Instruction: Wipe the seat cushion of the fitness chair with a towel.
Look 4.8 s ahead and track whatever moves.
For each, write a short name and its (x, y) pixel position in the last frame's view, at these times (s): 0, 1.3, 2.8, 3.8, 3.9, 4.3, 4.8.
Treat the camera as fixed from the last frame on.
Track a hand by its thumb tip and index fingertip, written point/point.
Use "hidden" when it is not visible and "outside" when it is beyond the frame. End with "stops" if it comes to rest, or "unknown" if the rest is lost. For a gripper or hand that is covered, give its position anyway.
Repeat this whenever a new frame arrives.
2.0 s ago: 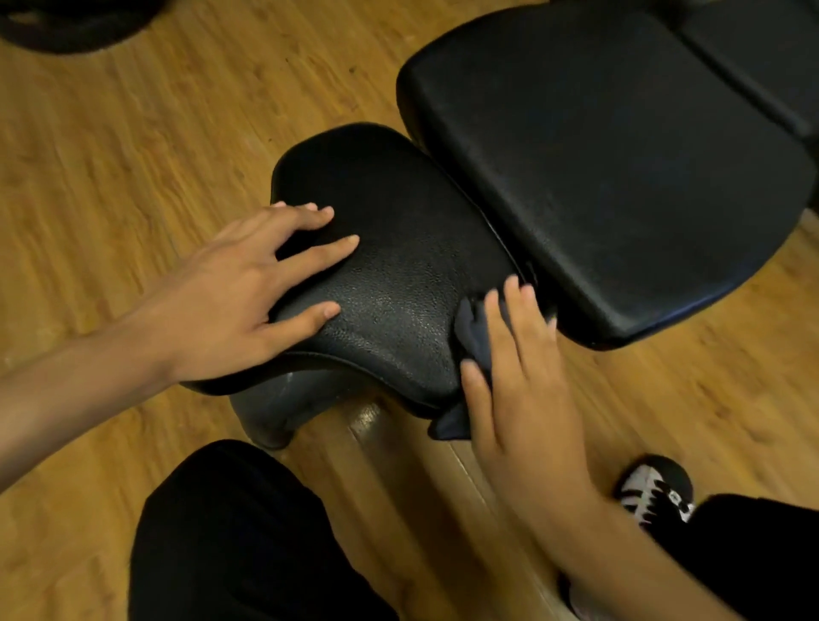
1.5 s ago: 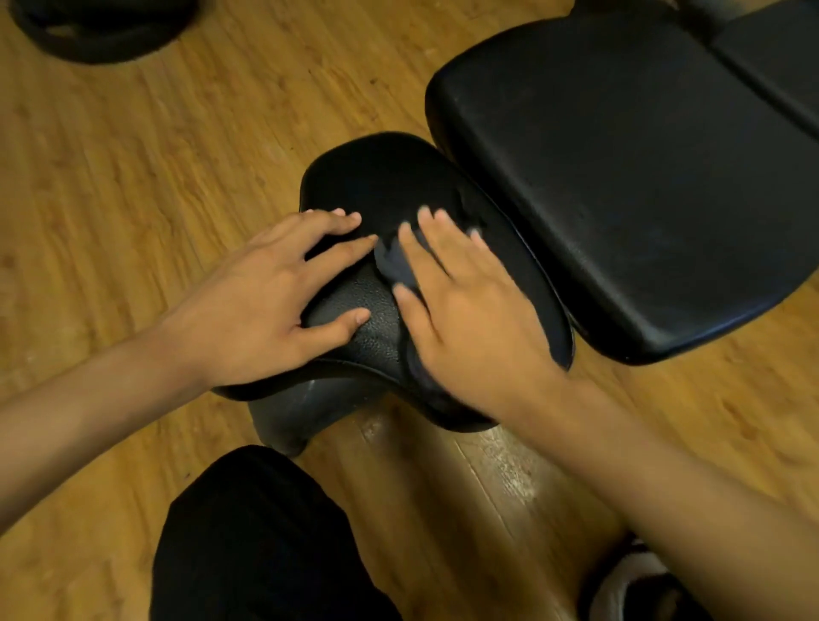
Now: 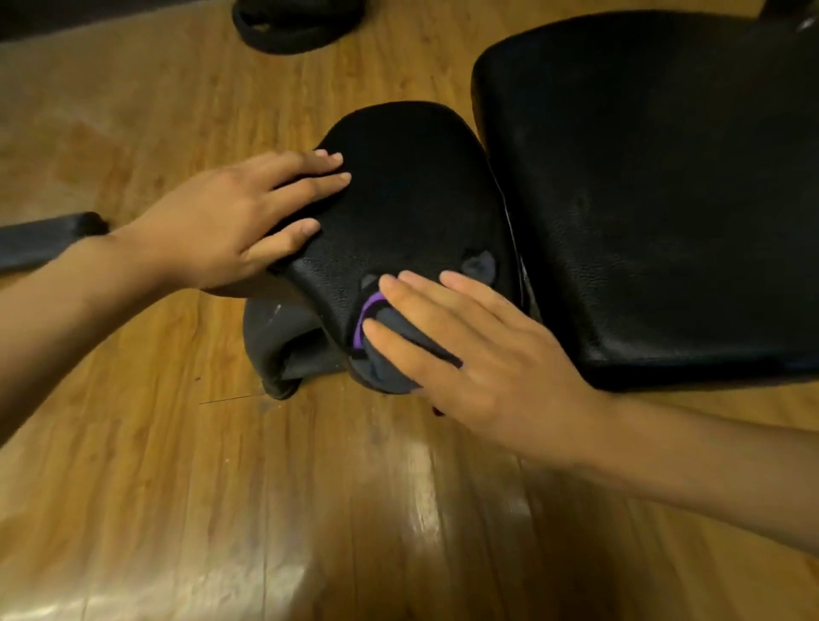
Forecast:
gray and purple towel: (409, 335) (399, 363) (449, 354) (321, 280) (259, 276) (335, 332) (288, 268)
left hand: (323, 214)/(341, 170) (318, 229)/(349, 174) (321, 228)/(344, 184) (309, 242)/(333, 180) (312, 245)/(336, 183) (309, 238)/(334, 180) (293, 230)/(322, 178)
right hand: (422, 340)/(383, 300) (433, 366)/(364, 339) (456, 353)/(418, 330) (325, 347)/(302, 324) (302, 333)/(244, 320) (346, 361)/(304, 315) (285, 333)/(250, 299)

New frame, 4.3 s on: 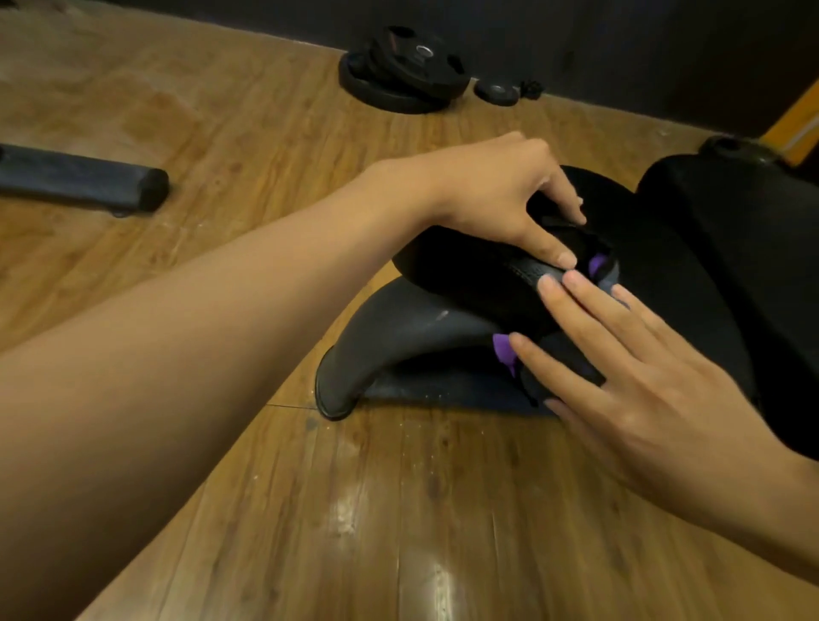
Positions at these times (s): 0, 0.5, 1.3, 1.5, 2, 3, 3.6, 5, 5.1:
gray and purple towel: (567, 348) (552, 271) (536, 278) (438, 277) (514, 286) (487, 328) (435, 297) (479, 334) (511, 345)
left hand: (573, 251)/(586, 209) (550, 239)/(572, 204) (544, 227)/(571, 200) (550, 232)/(568, 205) (547, 230)/(566, 205) (544, 224)/(565, 206) stops
right hand: (564, 383)/(533, 323) (527, 335)/(475, 292) (546, 337)/(507, 284) (467, 299)/(410, 233) (513, 343)/(478, 270) (506, 376)/(480, 364) (508, 320)/(450, 292) (510, 339)/(483, 330) (532, 360)/(509, 350)

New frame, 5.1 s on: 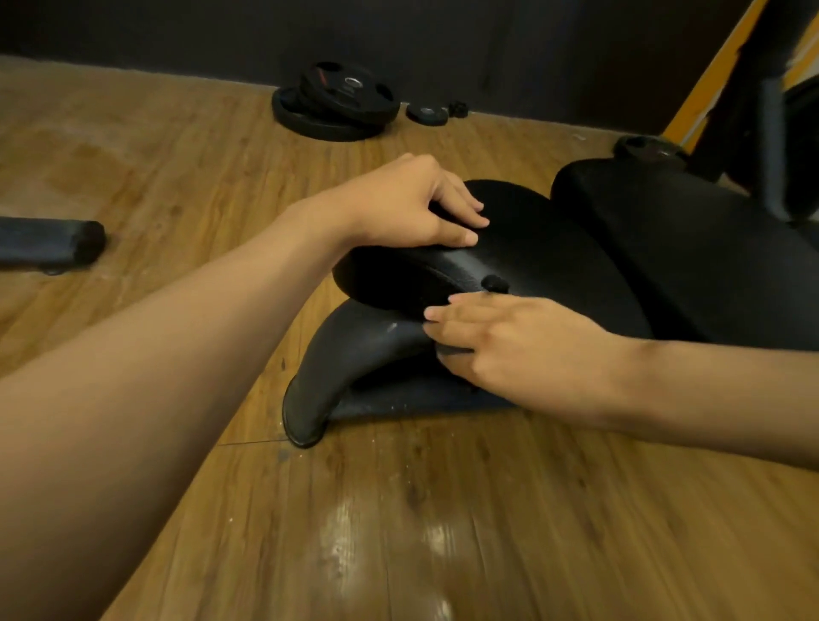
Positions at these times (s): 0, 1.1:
gray and purple towel: (456, 346) (555, 231)
left hand: (467, 234)/(484, 218) (522, 266)/(521, 231)
right hand: (475, 356)/(454, 350) (600, 264)/(543, 203)

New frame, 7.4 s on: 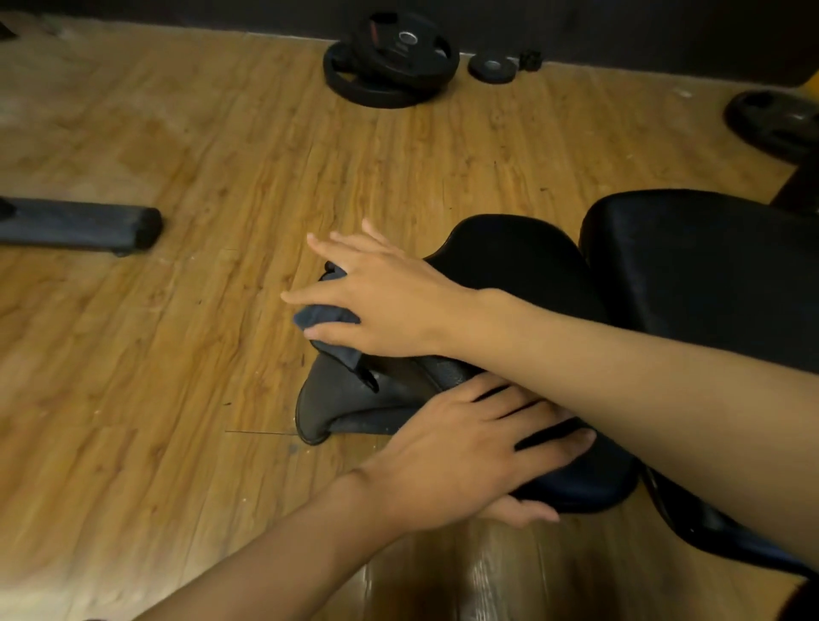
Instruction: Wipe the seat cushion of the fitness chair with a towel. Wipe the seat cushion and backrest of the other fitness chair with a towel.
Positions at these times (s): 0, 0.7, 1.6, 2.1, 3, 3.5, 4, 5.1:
gray and purple towel: (330, 320) (501, 298) hidden hidden hidden hidden hidden hidden
right hand: (319, 325)/(292, 280) (509, 309)/(485, 276) unknown

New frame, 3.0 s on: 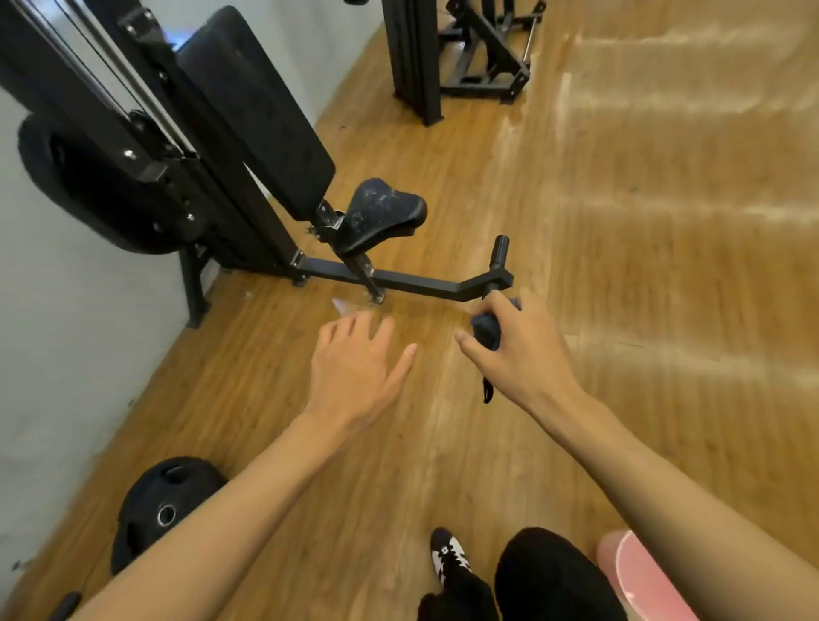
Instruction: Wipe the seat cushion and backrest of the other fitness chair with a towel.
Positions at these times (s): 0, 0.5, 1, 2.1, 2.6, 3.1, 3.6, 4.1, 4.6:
gray and purple towel: (488, 330) (423, 172) (391, 168) (386, 194) (380, 196) (381, 194) (377, 200) (385, 205) (397, 200)
left hand: (410, 340)/(386, 331) (388, 177)/(371, 181) (360, 170)/(350, 179) (369, 211)/(357, 203) stops
right hand: (457, 332)/(479, 327) (408, 167)/(421, 169) (386, 166)/(388, 163) (384, 195)/(381, 190) (379, 197)/(374, 190) (381, 197)/(376, 187) (377, 201)/(372, 195) (389, 208)/(380, 199) (400, 203)/(394, 194)

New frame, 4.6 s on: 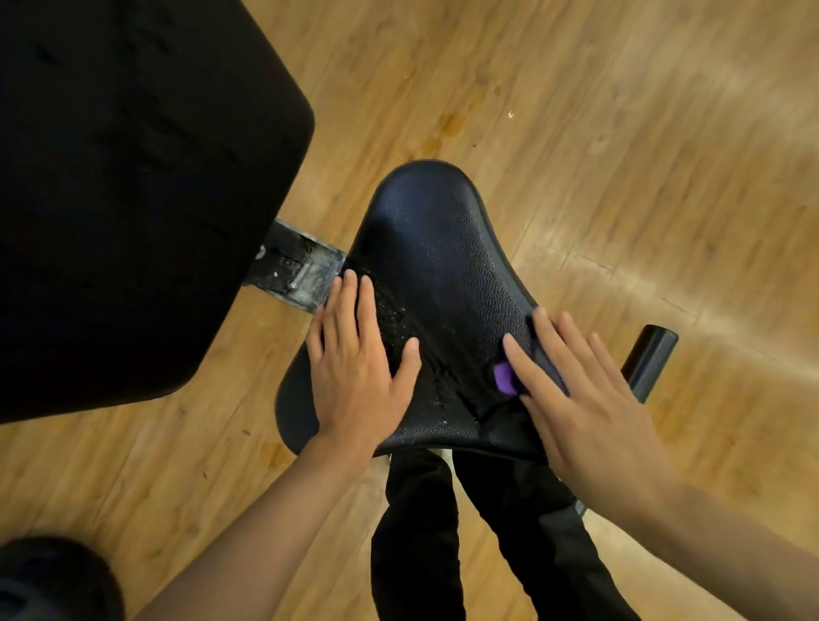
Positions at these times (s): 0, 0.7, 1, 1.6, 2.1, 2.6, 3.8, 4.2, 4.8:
gray and purple towel: (522, 373) (473, 201) (493, 225) (476, 207) (451, 184) (387, 172) (466, 196) (437, 172) (485, 223)
left hand: (405, 333)/(357, 279) (449, 316)/(408, 249) (449, 315)/(407, 250) stops
right hand: (529, 388)/(515, 332) (469, 196)/(477, 169) (489, 236)/(487, 199) (461, 211)/(467, 164) (435, 186)/(434, 146) (378, 170)/(379, 166) (441, 219)/(450, 158) (435, 199)/(420, 169) (464, 244)/(482, 174)

